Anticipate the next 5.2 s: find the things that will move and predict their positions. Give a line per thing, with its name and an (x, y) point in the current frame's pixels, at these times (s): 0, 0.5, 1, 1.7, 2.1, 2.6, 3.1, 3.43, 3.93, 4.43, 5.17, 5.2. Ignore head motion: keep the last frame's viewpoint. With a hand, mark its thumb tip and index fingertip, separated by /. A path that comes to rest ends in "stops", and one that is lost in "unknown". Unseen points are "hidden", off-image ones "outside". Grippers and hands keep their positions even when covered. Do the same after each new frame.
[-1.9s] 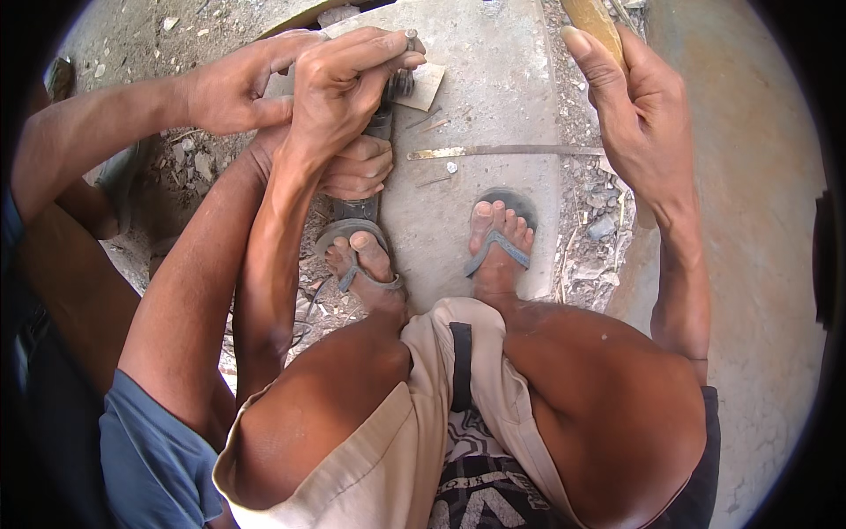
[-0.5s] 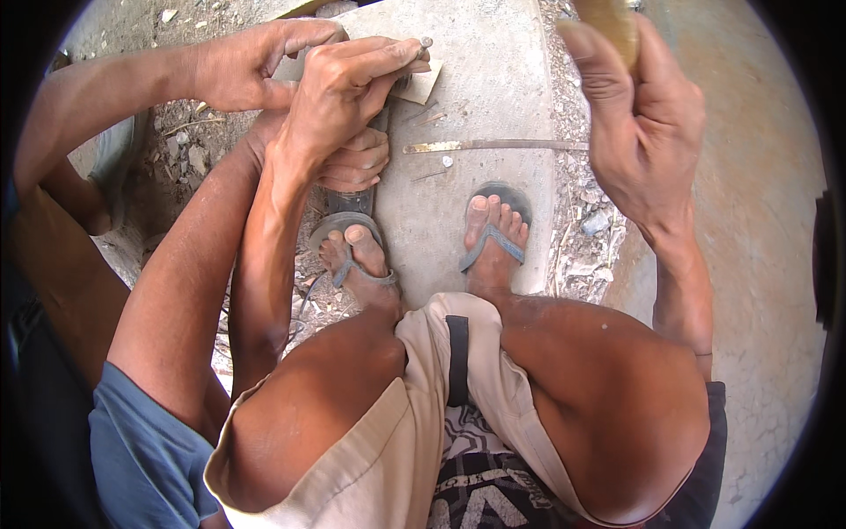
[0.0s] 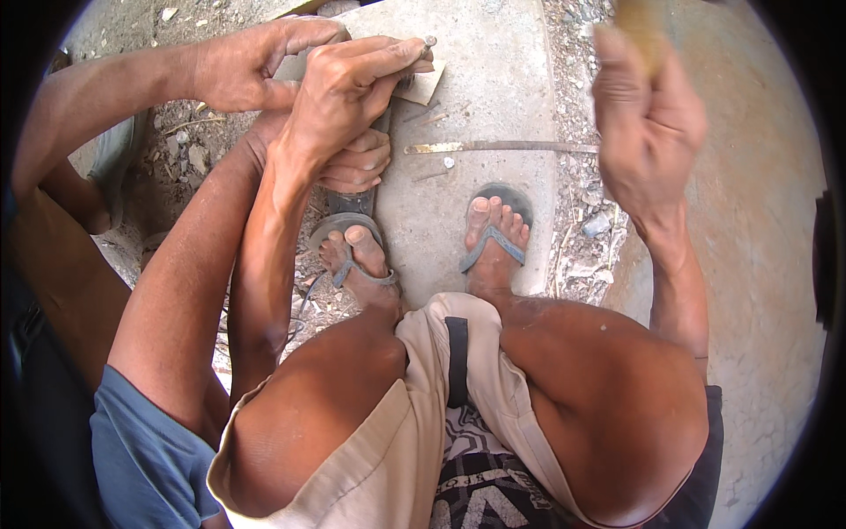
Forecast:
ball-peen hammer with wooden handle: (642, 34) (535, 38) (573, 20) (653, 24) (674, 18) (614, 28) (577, 31) (561, 34) (601, 16) (683, 17) (592, 39) (589, 41)
metal nail: (427, 45) (417, 43) (422, 43) (429, 37) (427, 36) (410, 35) (419, 37) (420, 38) (420, 41) (432, 37) (409, 40) (411, 40)
left hand: (404, 65)/(428, 51) (403, 62)/(428, 50) (400, 64)/(424, 49) (405, 59)/(428, 49) (404, 61)/(424, 51) (401, 49)/(413, 42) (402, 53)/(421, 45) (405, 54)/(421, 47) (408, 61)/(423, 49) (411, 62)/(429, 51) (400, 57)/(412, 48) (399, 58)/(413, 48)
right hand: (567, 48)/(563, 60) (533, 56)/(540, 66) (554, 35)/(563, 53) (581, 30)/(571, 37) (594, 13)/(595, 45) (585, 35)/(575, 33) (551, 46)/(551, 59) (535, 56)/(539, 60) (558, 0)/(565, 27) outside/(570, 16) (565, 53)/(564, 63) (563, 54)/(563, 65)

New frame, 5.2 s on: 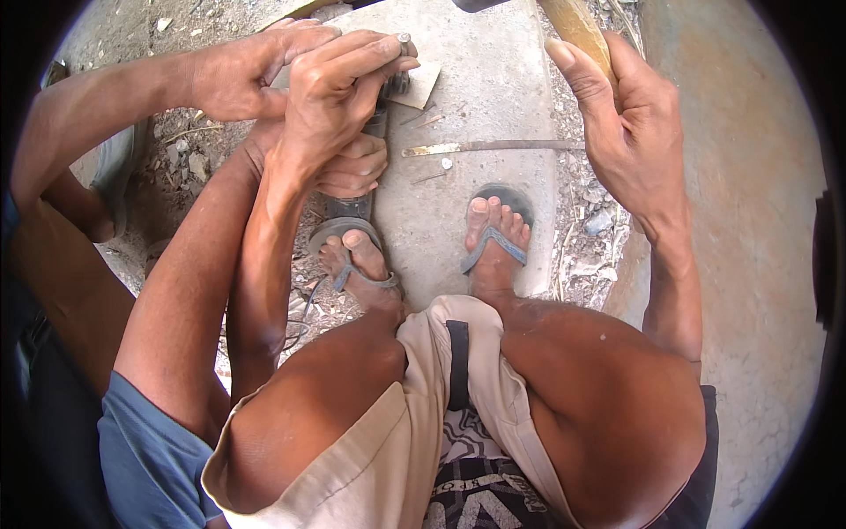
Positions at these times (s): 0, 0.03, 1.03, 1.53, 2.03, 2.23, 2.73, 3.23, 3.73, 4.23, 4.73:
ball-peen hammer with wooden handle: (584, 37) (582, 39) (591, 27) (600, 36) (523, 41) (652, 29) (587, 58) (560, 113) (499, 202) (459, 183) (461, 178)
metal nail: (402, 44) (403, 44) (420, 49) (424, 50) (412, 54) (419, 49) (402, 44) (399, 68) (365, 122) (356, 116) (356, 115)
left hand: (393, 61)/(405, 52) (393, 62)/(406, 52) (397, 71)/(416, 56) (399, 70)/(420, 55) (396, 68)/(418, 57) (399, 67)/(417, 57) (392, 60)/(406, 52) (384, 77)/(404, 66) (368, 116)/(378, 92) (371, 107)/(384, 76) (374, 101)/(384, 69)
right hand: (557, 52)/(557, 62) (555, 54)/(556, 64) (549, 32)/(564, 68) (543, 51)/(542, 51) (520, 65)/(529, 69) (562, 36)/(556, 44) (562, 75)/(569, 84) (543, 129)/(550, 128) (500, 219)/(510, 177) (472, 204)/(477, 159) (474, 197)/(483, 153)

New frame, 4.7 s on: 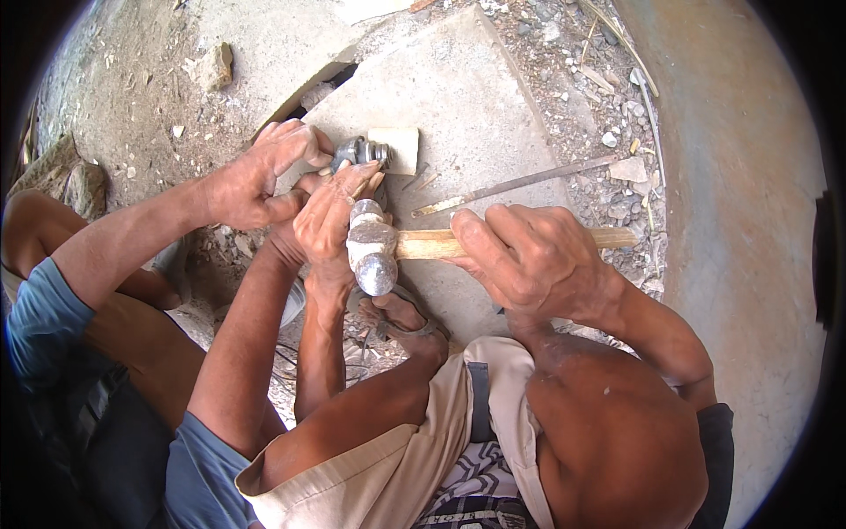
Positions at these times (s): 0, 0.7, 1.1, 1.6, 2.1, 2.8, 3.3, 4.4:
ball-peen hammer with wooden handle: (444, 245) (435, 237) (433, 272) (430, 258) (426, 252) (418, 291) (431, 219) (430, 246)
metal nail: (354, 194) (371, 185) (362, 191) (363, 191) (351, 183) (361, 188) hidden (364, 185)
left hand: (369, 176)/(366, 148) (376, 185)/(370, 152) (380, 188)/(370, 153) (384, 191)/(372, 153) (314, 208)/(332, 161) (312, 218)/(327, 162) (301, 200)/(316, 166) (303, 200)/(321, 164)
right hand: (460, 261)/(463, 216) (458, 240)/(475, 225) (456, 263)/(469, 243) (454, 256)/(466, 233) (439, 274)/(464, 224) (428, 266)/(456, 235) (456, 222)/(481, 218) (455, 249)/(467, 225)

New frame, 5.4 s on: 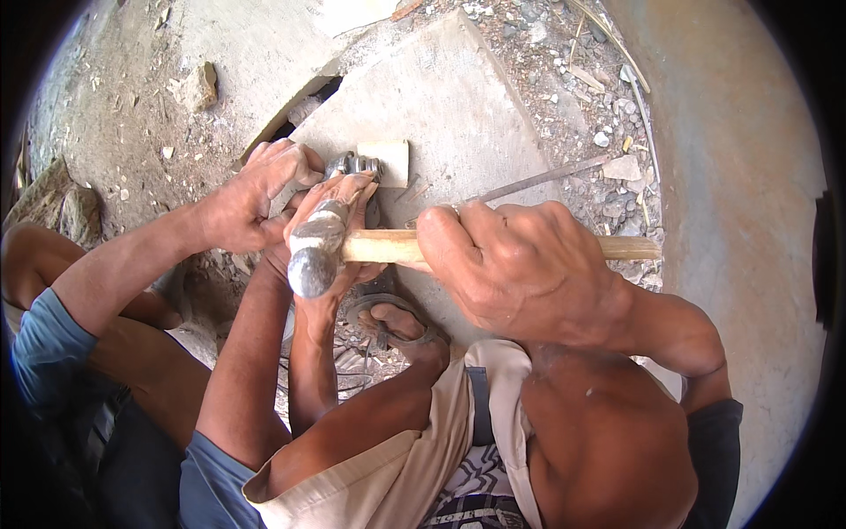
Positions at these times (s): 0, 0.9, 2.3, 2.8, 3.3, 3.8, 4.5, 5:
ball-peen hammer with wooden handle: (407, 247) (420, 363) (428, 347) (512, 130) (501, 131) (494, 154) (451, 174) (460, 153)
metal nail: (357, 194) (351, 209) (354, 210) (269, 213) (324, 180) (345, 181) (342, 165) (330, 156)
left hand: (301, 227)/(312, 189) (289, 225)/(303, 191) (284, 209)/(304, 176) (295, 201)/(279, 172) (336, 185)/(338, 178) (331, 171)/(326, 152) (303, 220)/(322, 179) (300, 224)/(325, 179)
right hand: (428, 257)/(472, 249) (427, 308)/(458, 290) (444, 312)/(468, 294) (521, 150)/(519, 112) (508, 146)/(503, 113) (491, 172)/(492, 133) (456, 204)/(449, 159) (460, 178)/(448, 143)

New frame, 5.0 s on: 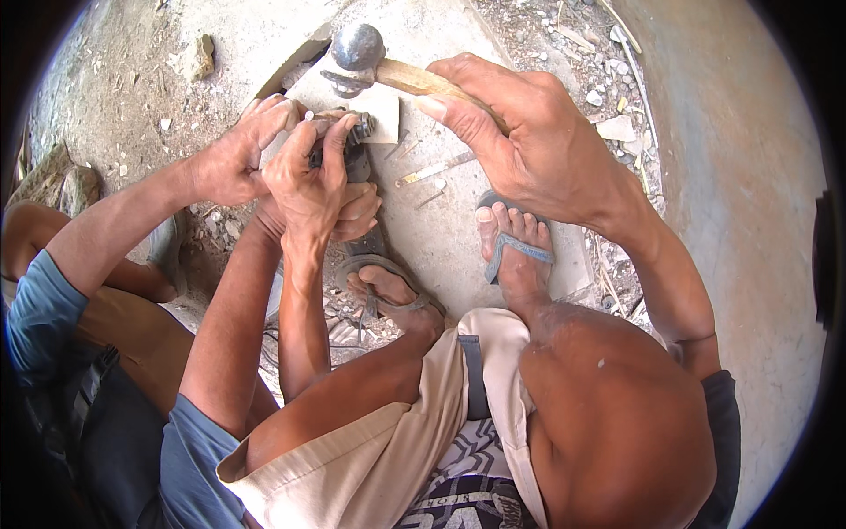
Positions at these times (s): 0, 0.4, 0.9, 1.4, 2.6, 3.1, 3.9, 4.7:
ball-peen hammer with wooden handle: (439, 89) (398, 140) (391, 182) (385, 197) (395, 291) (404, 192) (394, 236) (413, 282)
metal nail: (320, 115) (327, 128) (336, 145) (345, 162) (351, 168) (353, 156) (347, 170) (337, 167)
right hand: (438, 111)/(427, 82) (408, 160)/(433, 142) (407, 210)/(434, 174) (409, 209)/(443, 178) (419, 243)/(439, 223) (437, 202)/(457, 188) (424, 215)/(454, 206) (438, 248)/(456, 230)

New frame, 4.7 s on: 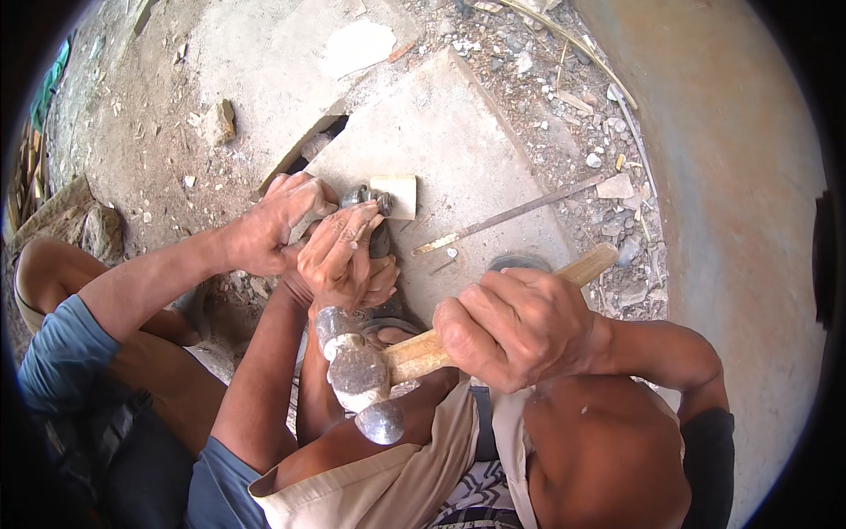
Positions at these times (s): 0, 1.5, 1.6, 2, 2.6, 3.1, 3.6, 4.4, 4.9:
ball-peen hammer with wooden handle: (428, 352) (415, 128) (413, 130) (407, 152) (421, 145) (416, 127) (442, 134) (433, 166) (425, 144)
metal nail: (358, 237) (370, 175) (371, 175) (379, 181) (385, 169) (377, 176) (377, 177) (389, 177) (384, 179)
left hand: (314, 252)/(332, 208) (376, 192)/(374, 195) (375, 193)/(373, 195) (356, 188)/(352, 187) (384, 193)/(385, 186) (382, 203)/(378, 188) (381, 195)/(378, 193) (380, 196)/(389, 185) (380, 199)/(388, 189)
right hand: (449, 322)/(463, 309) (410, 161)/(451, 177) (406, 159)/(455, 179) (399, 177)/(453, 185) (416, 165)/(436, 156) (400, 161)/(413, 145) (426, 164)/(452, 161) (429, 188)/(439, 166) (415, 182)/(443, 175)

